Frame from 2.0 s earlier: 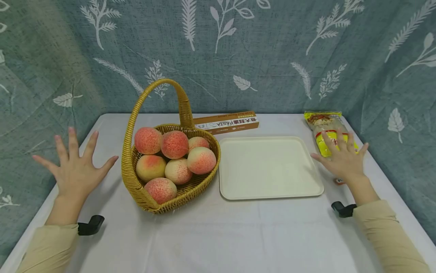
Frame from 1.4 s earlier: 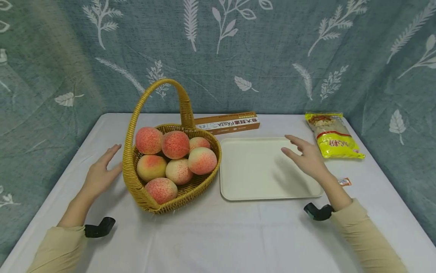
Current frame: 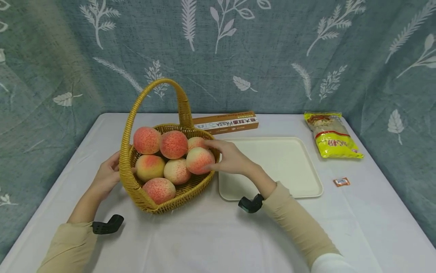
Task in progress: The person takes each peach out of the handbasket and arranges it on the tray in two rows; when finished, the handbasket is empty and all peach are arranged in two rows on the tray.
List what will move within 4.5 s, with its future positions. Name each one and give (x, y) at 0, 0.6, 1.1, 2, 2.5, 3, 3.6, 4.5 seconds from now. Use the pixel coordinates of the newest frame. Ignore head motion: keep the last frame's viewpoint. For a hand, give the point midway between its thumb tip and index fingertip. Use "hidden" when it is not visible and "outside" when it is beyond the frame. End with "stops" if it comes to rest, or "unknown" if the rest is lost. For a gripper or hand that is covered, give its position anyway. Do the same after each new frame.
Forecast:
pink and cream peach: (200, 161) (198, 160) (201, 157) (230, 136) (236, 141) (230, 143) stops
right hand: (195, 154) (191, 158) (191, 155) (223, 133) (226, 136) (220, 137) (222, 142) (220, 137)

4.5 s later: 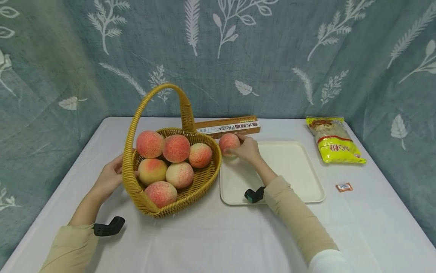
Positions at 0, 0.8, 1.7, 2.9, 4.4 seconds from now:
red speckled peach: (176, 148) (176, 148) (175, 148) (176, 148) (207, 140)
right hand: (222, 141) (194, 125) (164, 140) (168, 145) (197, 137)

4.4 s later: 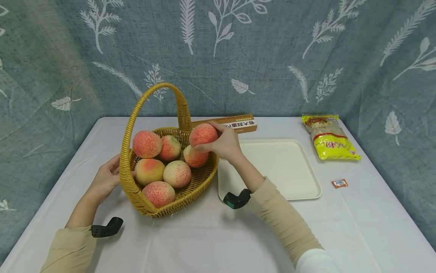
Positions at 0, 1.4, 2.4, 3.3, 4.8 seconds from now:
red speckled peach: (204, 137) (240, 133) (250, 138) (250, 145) (250, 144)
right hand: (194, 133) (230, 129) (239, 133) (240, 140) (244, 136)

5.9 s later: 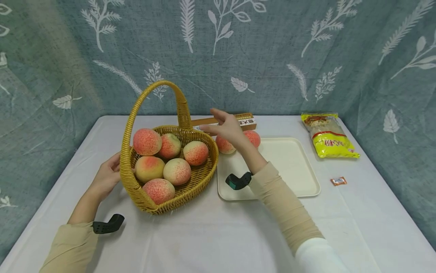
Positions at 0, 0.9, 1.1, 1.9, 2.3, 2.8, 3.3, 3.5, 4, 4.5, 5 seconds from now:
pink speckled peach: (147, 142) (147, 142) (147, 142) (146, 142) (147, 142) (151, 139) (157, 137) (160, 137) (173, 138) (193, 141) (210, 144)
right hand: (198, 118) (153, 124) (150, 125) (138, 135) (138, 137) (142, 134) (149, 131) (153, 131) (167, 131) (186, 136) (204, 138)

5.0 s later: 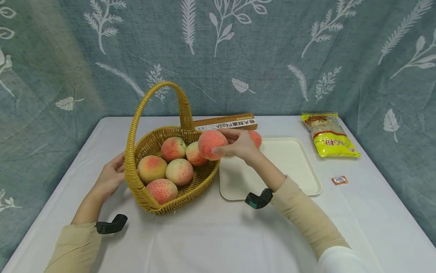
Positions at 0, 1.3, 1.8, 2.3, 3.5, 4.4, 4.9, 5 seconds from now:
pink speckled peach: (213, 145) (256, 136) (268, 134) (274, 135) (273, 140) stops
right hand: (207, 139) (251, 132) (262, 130) (269, 132) (267, 139) (267, 137) (265, 133) (263, 132)

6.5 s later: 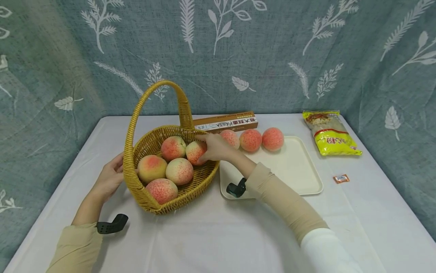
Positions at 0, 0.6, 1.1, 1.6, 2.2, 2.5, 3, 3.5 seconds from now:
cream and red peach: (197, 152) (195, 153) (196, 152) (204, 148) (233, 143) (251, 146) (266, 151) (290, 145)
right hand: (188, 148) (186, 151) (187, 150) (195, 145) (224, 142) (240, 144) (256, 149) (280, 143)

